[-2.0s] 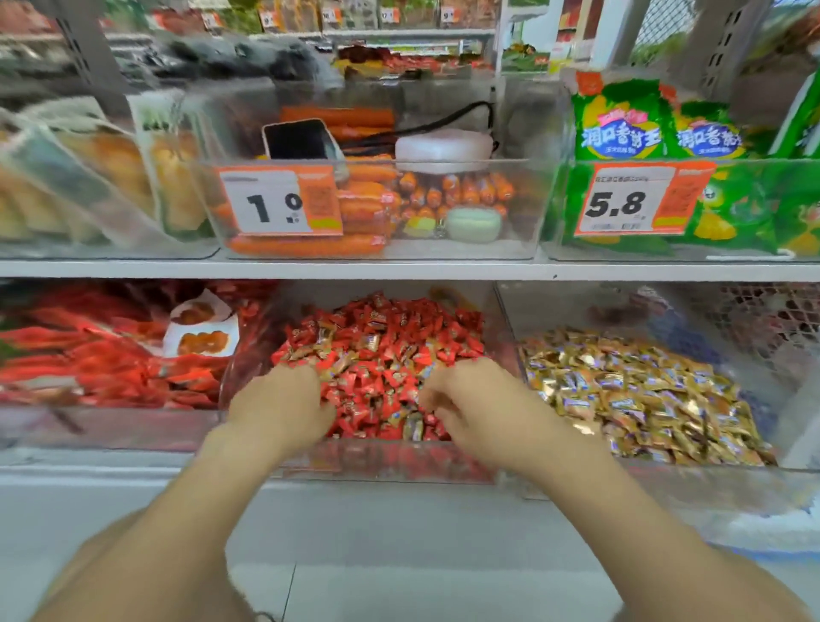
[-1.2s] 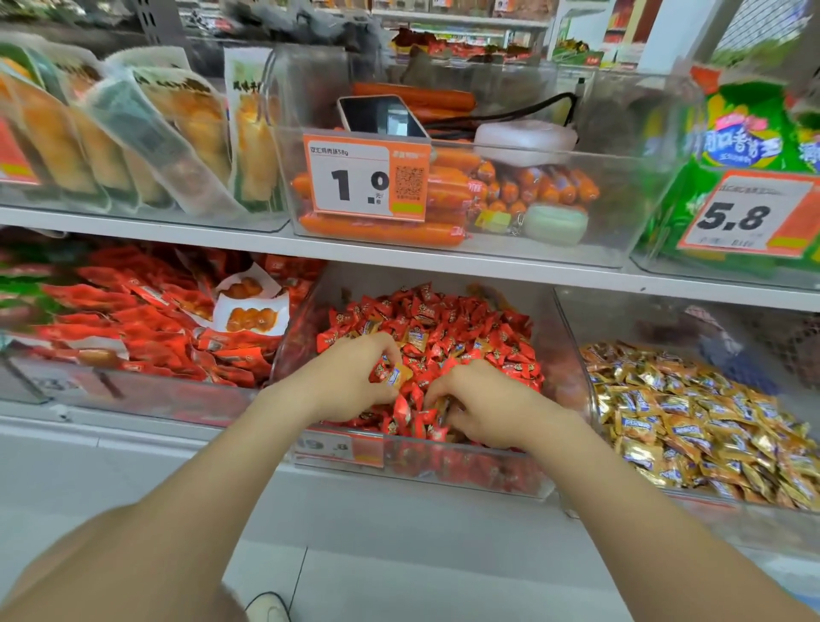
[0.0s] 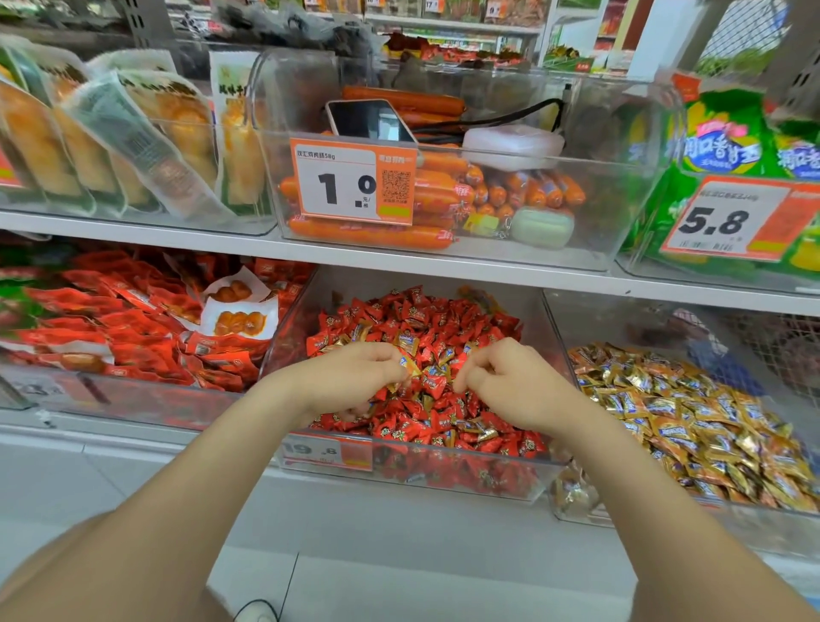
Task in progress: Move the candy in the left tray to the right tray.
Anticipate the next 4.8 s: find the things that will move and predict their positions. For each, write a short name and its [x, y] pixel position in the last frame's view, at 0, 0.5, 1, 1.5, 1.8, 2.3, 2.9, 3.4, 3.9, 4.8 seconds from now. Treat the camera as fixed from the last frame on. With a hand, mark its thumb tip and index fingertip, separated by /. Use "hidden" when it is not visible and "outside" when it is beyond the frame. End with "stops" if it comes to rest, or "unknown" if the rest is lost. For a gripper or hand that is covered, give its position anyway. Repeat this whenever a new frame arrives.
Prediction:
bunch of gold-wrapped candies: [407, 365] [407, 345] [394, 351] [383, 357] [382, 356] hidden hidden hidden hidden [412, 345]
bunch of gold-wrapped candies: [479, 378] [475, 382] [472, 385] [454, 367] hidden hidden hidden [497, 356] [487, 358] [469, 362]
left hand: [405, 372]/[402, 390] [416, 346]/[402, 387] [355, 364]/[396, 379] [378, 378]/[391, 341] [380, 356]/[374, 362] [366, 360]/[397, 336] [382, 358]/[374, 367] [383, 329]/[365, 349] [375, 325]/[381, 339] [418, 343]/[376, 362]
right hand: [480, 374]/[466, 394] [467, 431]/[489, 429] [459, 394]/[456, 410] [445, 370]/[475, 392] [484, 350]/[458, 351] [459, 371]/[482, 377] [449, 382]/[473, 379] [469, 358]/[459, 356] [485, 351]/[457, 343] [452, 363]/[478, 378]

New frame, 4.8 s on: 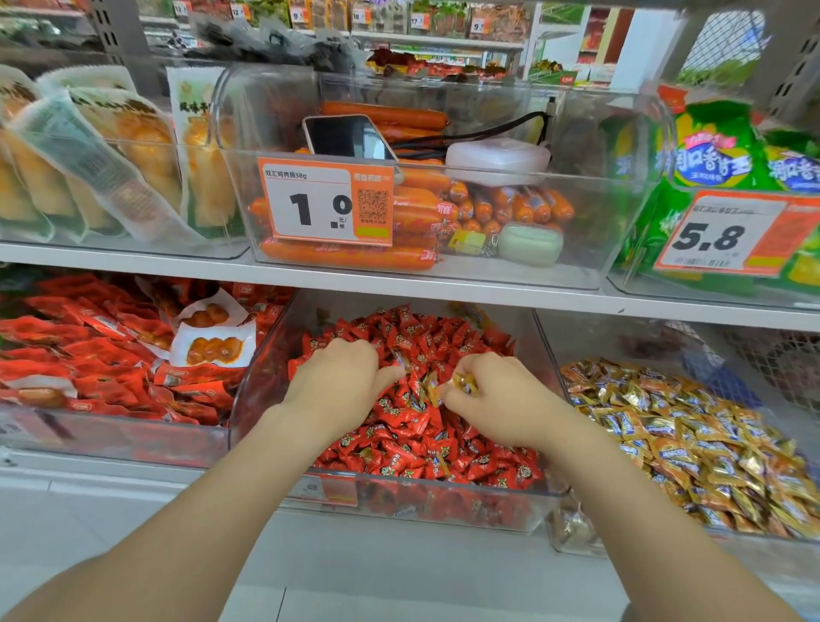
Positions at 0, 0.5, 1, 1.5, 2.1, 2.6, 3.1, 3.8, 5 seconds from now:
bunch of gold-wrapped candies: [398, 367] [425, 392] [392, 370] [380, 400] [366, 437] [412, 393] [424, 418] [407, 391] hidden
bunch of gold-wrapped candies: [459, 383] [479, 370] [439, 380] [418, 401] [467, 416] [455, 405] [465, 389] [466, 390] hidden
left hand: [405, 365]/[360, 386] [415, 409]/[427, 393] [404, 369]/[369, 392] [380, 386]/[364, 400] [377, 463]/[354, 453] [398, 378]/[374, 404] [409, 419]/[410, 409] [407, 388]/[403, 393] [681, 446]/[671, 391]
right hand: [441, 386]/[468, 400] [475, 376]/[452, 376] [414, 395]/[438, 381] [415, 417]/[428, 385] [435, 465]/[447, 415] [427, 417]/[437, 416] [457, 405]/[485, 410] [435, 391]/[468, 412] [724, 389]/[703, 371]

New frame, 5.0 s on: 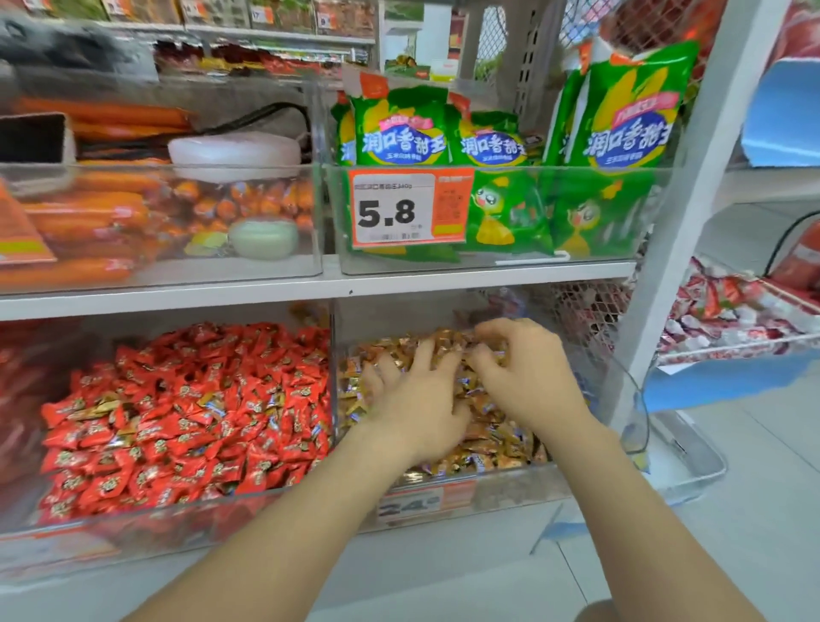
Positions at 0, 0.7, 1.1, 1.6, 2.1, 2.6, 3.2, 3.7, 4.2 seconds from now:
bunch of gold-wrapped candies: hidden hidden hidden hidden hidden hidden [150, 389] [185, 395] [219, 401]
bunch of gold-wrapped candies: hidden hidden hidden hidden hidden hidden hidden [236, 402] [251, 396]
left hand: [458, 405]/[457, 355] [161, 466]/[81, 419] [154, 517]/[137, 463] [170, 446]/[168, 387] [127, 497]/[139, 442] [177, 451]/[190, 434] [106, 441]/[162, 419] [164, 418]/[160, 411] [222, 418]/[218, 395]
right hand: [478, 346]/[472, 333] [263, 439]/[274, 433] [202, 503]/[226, 420] [202, 422]/[226, 340] [273, 427]/[242, 424] [254, 475]/[238, 454] [192, 380]/[194, 385] [239, 397]/[237, 398] [257, 367]/[227, 397]

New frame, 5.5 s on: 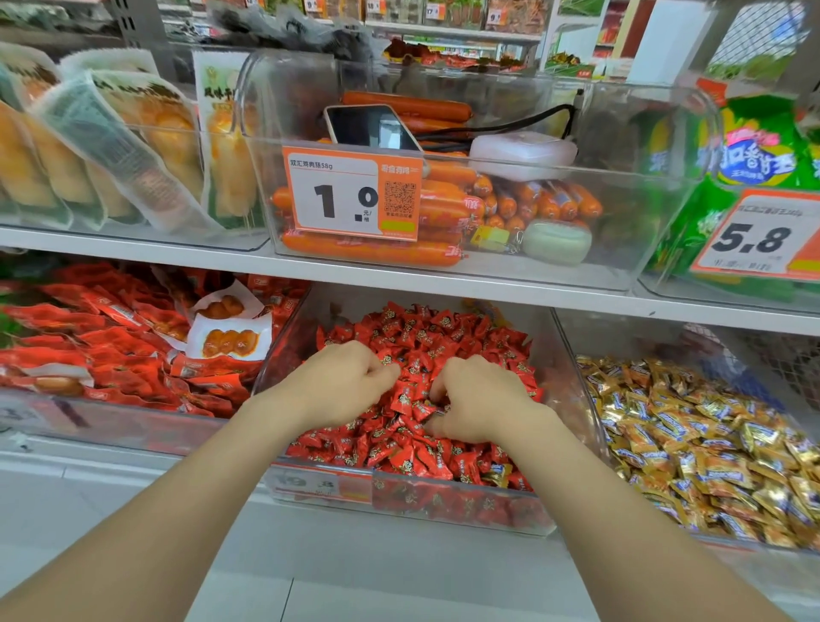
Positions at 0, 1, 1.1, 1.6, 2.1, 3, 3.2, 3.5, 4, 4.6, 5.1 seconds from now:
bunch of gold-wrapped candies: hidden hidden hidden [388, 401] [382, 394] [371, 382] [366, 388] [369, 387] hidden hidden hidden
bunch of gold-wrapped candies: hidden hidden hidden hidden [472, 392] [439, 363] [439, 375] [450, 374] [421, 383] [407, 377] [422, 376]
left hand: [398, 364]/[355, 394] [410, 416]/[412, 394] [414, 407]/[410, 398] [422, 405]/[380, 430] [410, 469]/[391, 468] [365, 380]/[347, 405] [384, 397]/[332, 421] [395, 428]/[338, 437] [370, 370]/[340, 401] [375, 383]/[338, 395] [364, 387]/[345, 394]
right hand: [425, 422]/[434, 395] [485, 413]/[485, 423] [502, 427]/[490, 431] [503, 480]/[493, 461] [449, 388]/[490, 424] [418, 359]/[443, 388] [399, 388]/[434, 390] [424, 374]/[416, 382] [408, 385]/[437, 389] [391, 404]/[415, 375] [401, 388]/[416, 400]

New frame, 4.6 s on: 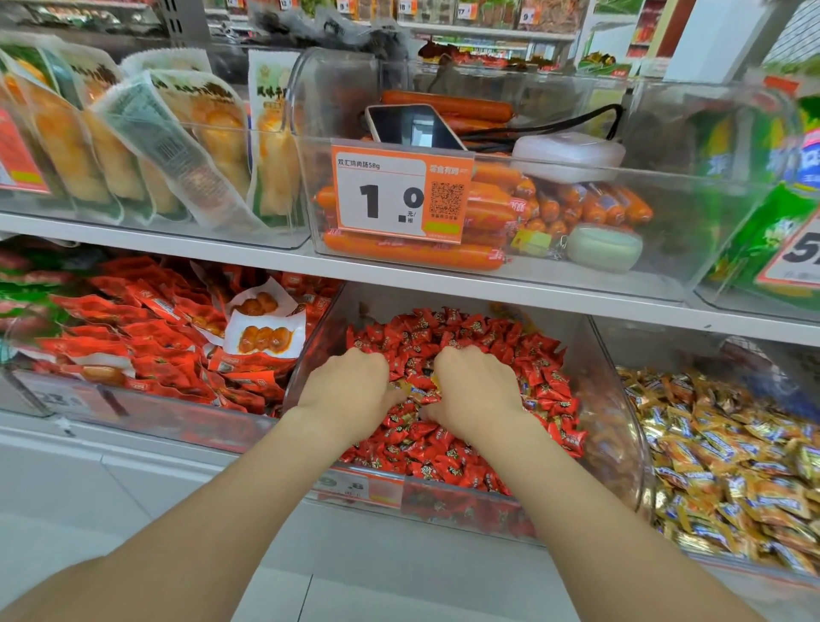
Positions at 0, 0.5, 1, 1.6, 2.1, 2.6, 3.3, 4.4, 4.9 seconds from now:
bunch of gold-wrapped candies: hidden hidden [463, 404] [482, 415] [501, 445] [740, 442] hidden hidden hidden
bunch of gold-wrapped candies: [437, 381] [453, 381] [518, 381] [593, 400] hidden hidden hidden hidden hidden
left hand: [405, 386]/[368, 396] [393, 389]/[375, 396] [468, 413]/[456, 403] [491, 428]/[496, 428] [516, 457]/[503, 458] [767, 446]/[747, 446] [499, 388]/[475, 391] [463, 441]/[449, 392] [404, 432]/[423, 424]
right hand: [420, 408]/[445, 379] [432, 392]/[446, 405] [477, 382]/[487, 408] [535, 382]/[530, 411] [666, 446]/[645, 395] outside/[811, 449] [639, 442]/[608, 430] [473, 440]/[476, 363] [506, 430]/[475, 429]

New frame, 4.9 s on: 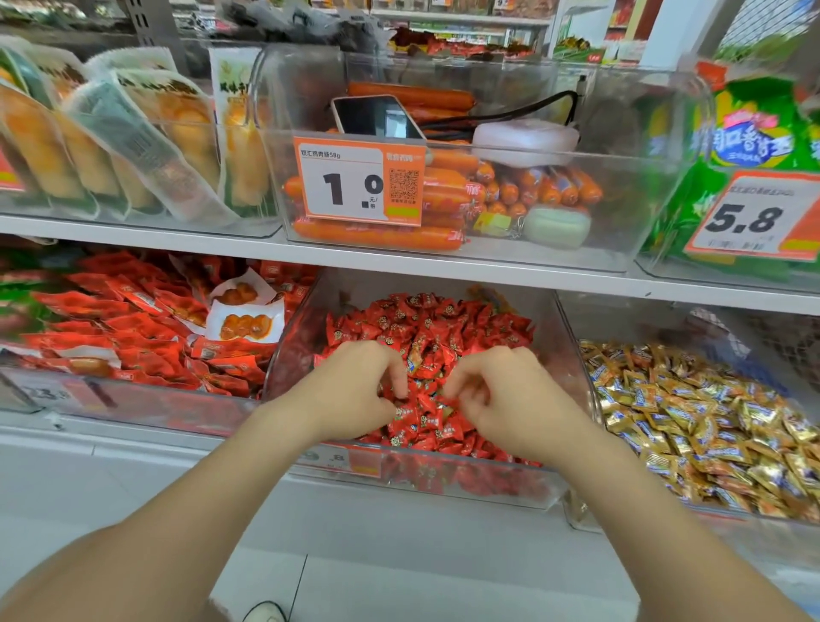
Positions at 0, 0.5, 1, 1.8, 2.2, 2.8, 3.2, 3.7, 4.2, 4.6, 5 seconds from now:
few gold-wrapped candies: hidden hidden hidden hidden hidden hidden [416, 387] [395, 384] [401, 398] [399, 410] [399, 410]
left hand: [382, 407]/[399, 399] [409, 469]/[392, 409] [428, 415]/[433, 349] [392, 406]/[417, 403] [426, 369]/[403, 391] [423, 406]/[436, 383] [405, 380]/[393, 391] [398, 391]/[377, 401] [414, 412]/[416, 420] [415, 432]/[401, 432] [406, 399]/[389, 403]
right hand: [475, 400]/[447, 401] [441, 464]/[429, 404] [458, 412]/[456, 355] [498, 421]/[460, 382] [506, 416]/[488, 415] [423, 416]/[447, 384] [443, 401]/[444, 372] [442, 430]/[432, 436] [436, 427]/[434, 416] [467, 376]/[470, 382] [469, 397]/[441, 417]

